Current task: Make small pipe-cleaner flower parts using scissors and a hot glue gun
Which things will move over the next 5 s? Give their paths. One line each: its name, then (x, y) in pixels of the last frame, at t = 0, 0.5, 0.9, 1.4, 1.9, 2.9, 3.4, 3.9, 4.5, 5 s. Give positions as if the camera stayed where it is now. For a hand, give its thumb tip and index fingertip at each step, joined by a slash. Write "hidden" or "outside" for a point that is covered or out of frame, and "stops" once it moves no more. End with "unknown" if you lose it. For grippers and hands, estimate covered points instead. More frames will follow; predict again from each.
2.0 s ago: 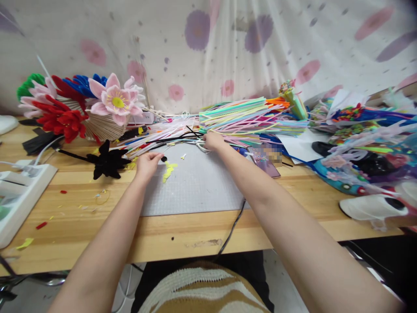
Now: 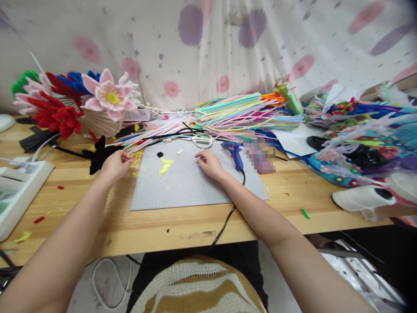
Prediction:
left hand: (133, 158)/(130, 163) (138, 162)/(135, 155) (151, 158)/(149, 154) (149, 159)/(146, 158) unknown
right hand: (199, 160)/(195, 158) (199, 160)/(195, 158) (165, 159)/(163, 160) (154, 154)/(155, 157) (176, 160)/(169, 147) (205, 138)/(199, 133) (201, 141)/(196, 138) (204, 164)/(201, 158) (209, 156)/(210, 150) (204, 160)/(205, 154)

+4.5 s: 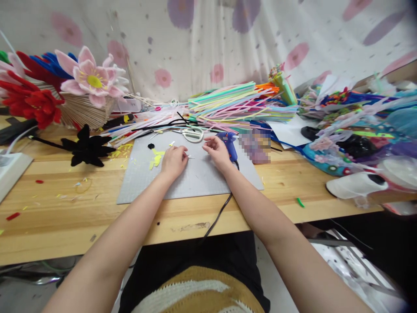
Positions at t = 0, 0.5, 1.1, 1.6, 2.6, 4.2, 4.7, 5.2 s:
blue hot glue gun: (229, 142) (229, 142) (229, 142) (229, 142) (229, 142) (204, 147) (201, 150) (201, 150)
short white pipe-cleaner piece: (191, 157) (187, 154) (188, 153) stops
left hand: (187, 157)/(189, 152) (186, 162)/(187, 146) (186, 159)/(186, 160) (176, 156)/(177, 157) (183, 159)/(184, 157) (174, 155)/(175, 156) stops
right hand: (203, 147)/(203, 141) (197, 151)/(199, 145) (190, 156)/(190, 149) (186, 152)/(183, 142) (185, 156)/(190, 147) (200, 153)/(203, 158) (196, 156)/(201, 161) (195, 156)/(201, 162)

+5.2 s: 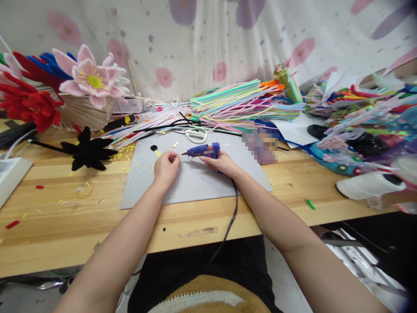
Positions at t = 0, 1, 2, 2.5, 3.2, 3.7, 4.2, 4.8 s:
blue hot glue gun: (205, 151) (206, 152) (209, 150) (237, 134) (232, 141) stops
tiny yellow flower piece: hidden hidden hidden hidden hidden hidden (158, 148) (195, 162)
right hand: (200, 157)/(206, 163) (201, 158)/(206, 163) (203, 156)/(209, 161) (227, 139)/(229, 146) (228, 163)/(238, 160) (166, 151)/(165, 148) (160, 150)/(156, 144) (195, 162)/(198, 149)

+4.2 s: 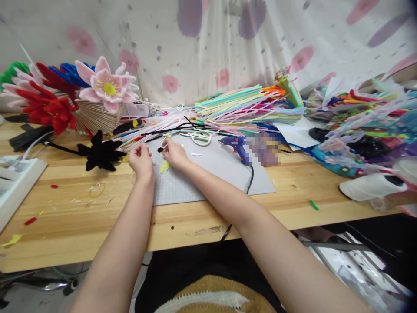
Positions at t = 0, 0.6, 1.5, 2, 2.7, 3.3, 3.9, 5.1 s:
tiny yellow flower piece: (164, 150) (201, 163) (197, 163) stops
left hand: (144, 144)/(144, 146) (190, 158)/(190, 159) (195, 159)/(194, 161) (195, 159)/(195, 160) (195, 159)/(195, 159) (193, 159)/(193, 159) stops
right hand: (166, 152)/(162, 146) (201, 163)/(203, 151) (196, 166)/(198, 143) (197, 163)/(201, 145) (198, 163)/(200, 153) stops

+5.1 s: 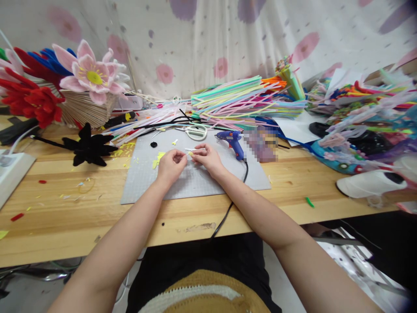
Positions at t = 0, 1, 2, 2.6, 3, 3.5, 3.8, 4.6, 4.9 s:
left hand: (186, 157)/(186, 157) (189, 159)/(183, 154) (190, 158)/(183, 153) (186, 156)/(183, 152) (189, 158)/(184, 151) (188, 155)/(179, 150) (187, 153)/(181, 149) (190, 153)/(174, 149) (189, 151)/(174, 148)

